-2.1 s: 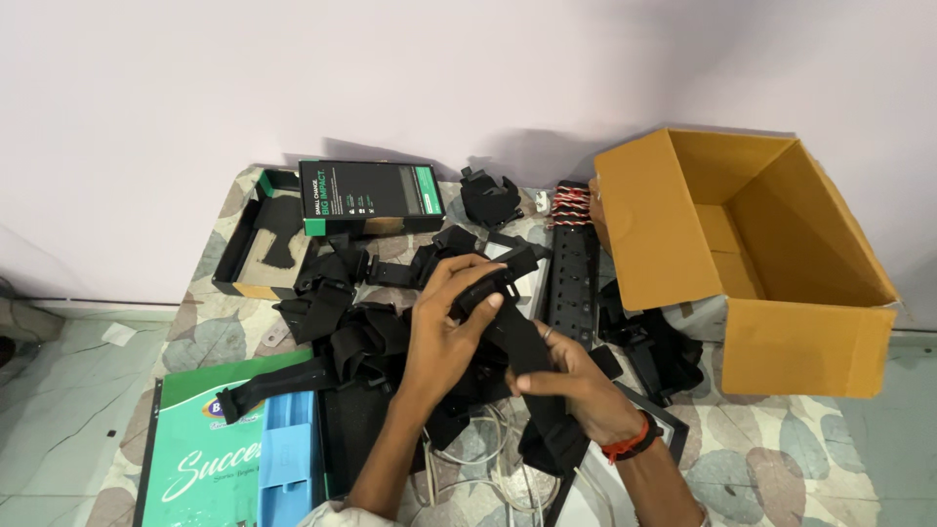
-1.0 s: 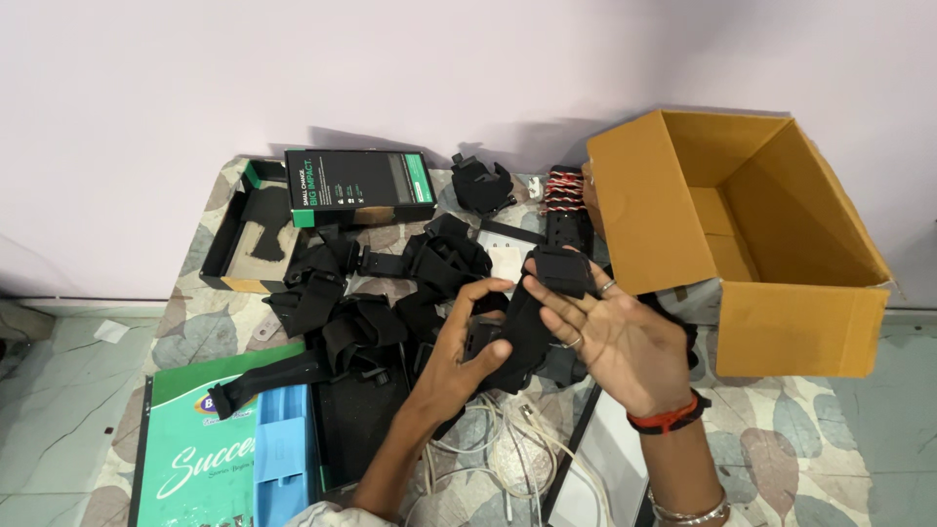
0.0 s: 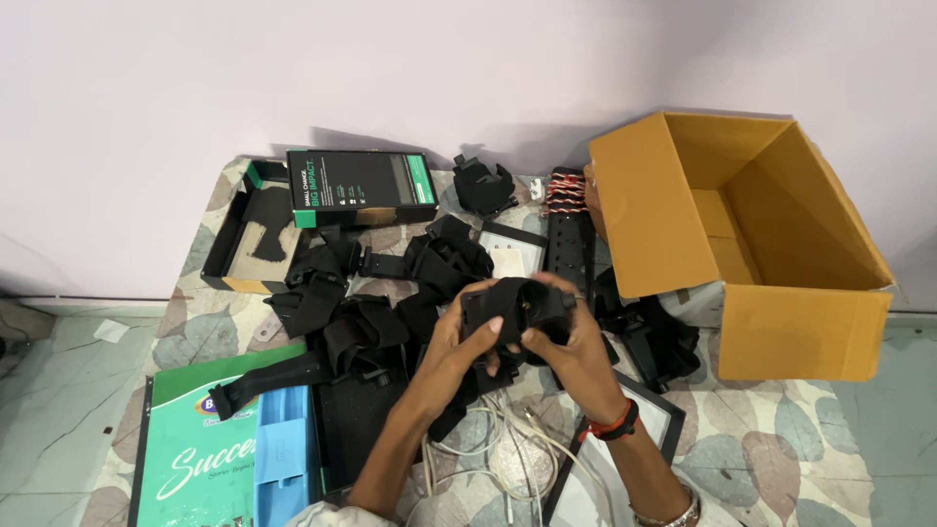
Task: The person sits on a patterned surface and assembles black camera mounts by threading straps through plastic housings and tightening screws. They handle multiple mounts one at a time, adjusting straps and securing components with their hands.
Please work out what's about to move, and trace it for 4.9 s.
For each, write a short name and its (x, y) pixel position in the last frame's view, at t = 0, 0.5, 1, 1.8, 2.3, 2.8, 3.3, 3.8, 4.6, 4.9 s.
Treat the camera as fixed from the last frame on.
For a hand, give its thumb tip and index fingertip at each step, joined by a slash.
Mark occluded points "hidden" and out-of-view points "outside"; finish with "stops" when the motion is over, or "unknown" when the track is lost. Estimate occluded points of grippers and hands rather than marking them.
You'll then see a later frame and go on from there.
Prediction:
black camera mount with strap: (515, 312) (513, 311) (509, 310) (493, 295) (506, 305) (518, 313) (508, 315) stops
left hand: (497, 320)/(501, 289) (496, 311)/(490, 279) (500, 318)/(483, 281) (484, 307)/(461, 276) (499, 320)/(486, 287) (480, 314)/(502, 292) (471, 298)/(499, 292) (455, 295)/(501, 328) (456, 293)/(509, 336) (440, 290)/(506, 339)
right hand: (522, 334)/(531, 285) (543, 317)/(533, 309) (553, 300)/(541, 298) (541, 321)/(542, 313) (541, 327)/(542, 315) (540, 317)/(550, 313) (542, 317)/(545, 323) (540, 318)/(546, 320) (538, 323)/(573, 318) (538, 316)/(567, 301)

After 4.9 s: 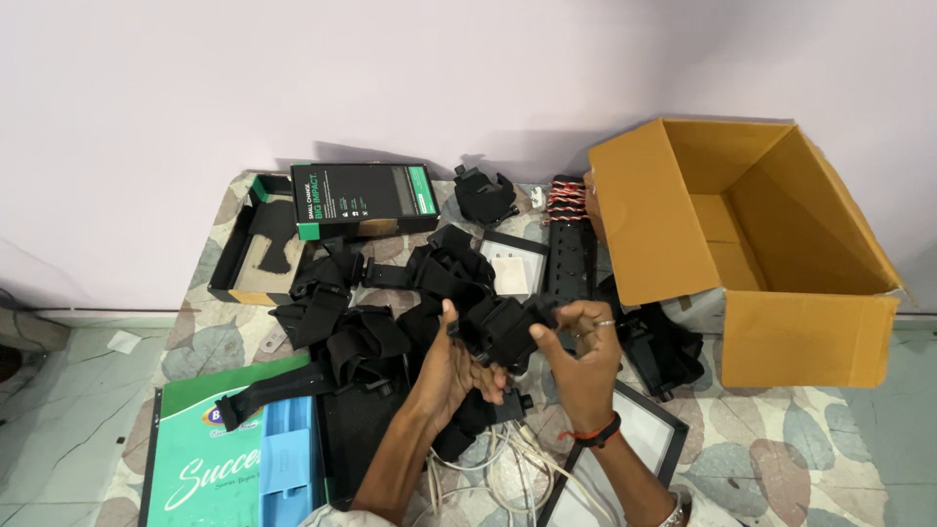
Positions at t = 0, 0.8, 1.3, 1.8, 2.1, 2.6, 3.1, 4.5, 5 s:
black camera mount with strap: (504, 331) (515, 315) (511, 322) (511, 323) (505, 322) (497, 319) (516, 362) (534, 368) (531, 366)
left hand: (438, 301)/(504, 349) (502, 330)/(484, 287) (508, 338)/(479, 289) (518, 341)/(488, 304) (509, 342)/(465, 285) (495, 334)/(467, 278) (515, 363)/(518, 317) (551, 394)/(546, 317) (538, 373)/(540, 319)
right hand: (536, 326)/(564, 310) (540, 326)/(551, 286) (528, 334)/(541, 290) (538, 330)/(549, 293) (524, 337)/(538, 307) (506, 360)/(516, 348) (542, 339)/(551, 329) (567, 320)/(569, 341) (559, 327)/(565, 332)

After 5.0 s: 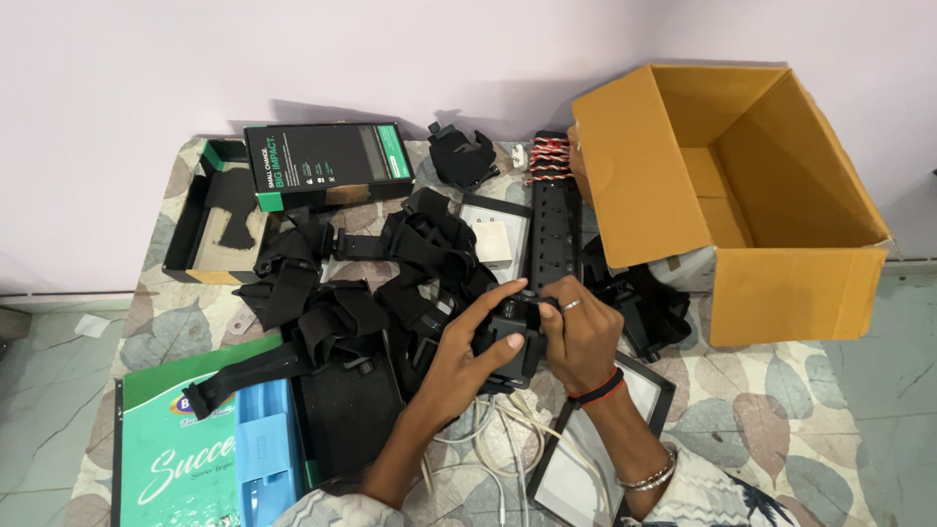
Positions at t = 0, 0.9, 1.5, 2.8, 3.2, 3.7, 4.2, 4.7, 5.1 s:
black camera mount with strap: (514, 337) (508, 336) (505, 335) (510, 289) (511, 290) (514, 291) (523, 299) (524, 301) (513, 294)
left hand: (522, 344)/(523, 287) (523, 347)/(521, 296) (516, 335)/(516, 287) (535, 317)/(535, 252) (532, 313)/(528, 255) (534, 328)/(533, 260) (543, 329)/(540, 258) (544, 326)/(526, 248) (539, 324)/(524, 249)
right hand: (542, 295)/(549, 299) (548, 270)/(541, 302) (549, 281)/(546, 299) (560, 224)/(547, 272) (569, 224)/(551, 265) (570, 225)/(555, 267) (576, 231)/(550, 262) (580, 236)/(559, 265) (571, 247)/(553, 263)

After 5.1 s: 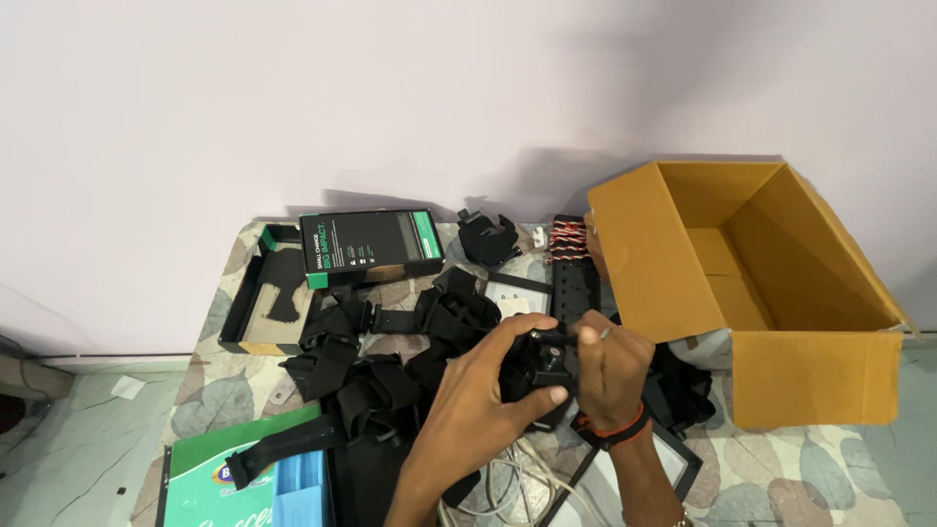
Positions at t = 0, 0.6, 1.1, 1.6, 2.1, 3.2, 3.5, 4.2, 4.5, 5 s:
black camera mount with strap: (540, 370) (558, 389) (553, 388) (548, 380) (550, 378) (533, 375) (537, 384) (558, 388) (551, 376) (548, 370)
left hand: (565, 401)/(550, 330) (580, 426)/(569, 345) (584, 417)/(571, 345) (576, 417)/(564, 337) (570, 417)/(564, 337) (555, 411)/(543, 335) (567, 401)/(552, 335) (587, 413)/(565, 347) (575, 420)/(559, 336) (570, 411)/(555, 332)
right hand: (592, 327)/(576, 340) (618, 332)/(596, 350) (616, 343)/(599, 354) (608, 332)/(594, 350) (608, 317)/(582, 345) (573, 314)/(561, 351) (584, 326)/(580, 355) (612, 322)/(597, 354) (590, 313)/(580, 352) (580, 312)/(562, 350)

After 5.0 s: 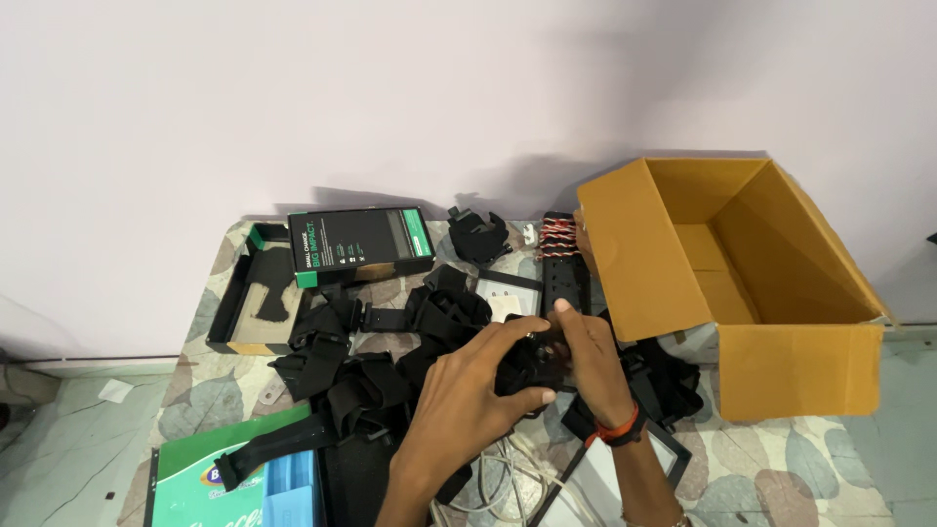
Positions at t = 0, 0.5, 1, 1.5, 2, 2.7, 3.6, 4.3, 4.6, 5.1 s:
black camera mount with strap: (533, 363) (534, 366) (529, 375) (540, 376) (538, 378) (474, 309) (466, 336) (513, 361) (506, 359) (503, 355)
left hand: (554, 403)/(539, 326) (552, 414)/(540, 332) (556, 417)/(545, 338) (560, 422)/(547, 343) (559, 420)/(548, 343) (483, 315)/(434, 278) (489, 335)/(450, 305) (554, 379)/(490, 322) (546, 372)/(484, 325) (543, 378)/(479, 316)
right hand: (564, 305)/(547, 344) (568, 304)/(557, 348) (573, 308)/(558, 349) (588, 307)/(572, 349) (587, 312)/(571, 350) (505, 356)/(518, 315) (540, 348)/(539, 316) (598, 344)/(577, 363) (582, 331)/(562, 346) (560, 323)/(552, 354)

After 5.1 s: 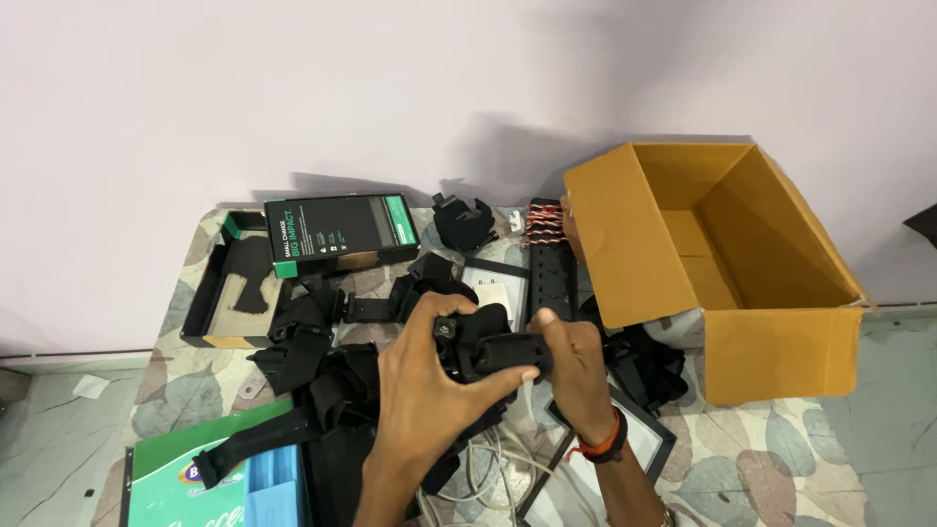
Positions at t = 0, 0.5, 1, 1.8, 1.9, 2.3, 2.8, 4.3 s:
black camera mount with strap: (492, 346) (490, 354) (493, 352) (495, 347) (495, 347) (501, 351) (492, 343) (486, 320)
left hand: (532, 369)/(468, 307) (532, 379)/(469, 319) (538, 374)/(475, 318) (534, 362)/(473, 312) (542, 371)/(479, 317) (546, 366)/(477, 315) (537, 359)/(471, 309) (461, 311)/(472, 287)
right hand: (549, 313)/(541, 344) (551, 315)/(537, 354) (549, 313)/(532, 351) (569, 323)/(554, 352) (556, 311)/(540, 350) (565, 310)/(546, 341) (554, 311)/(545, 355) (529, 336)/(536, 288)

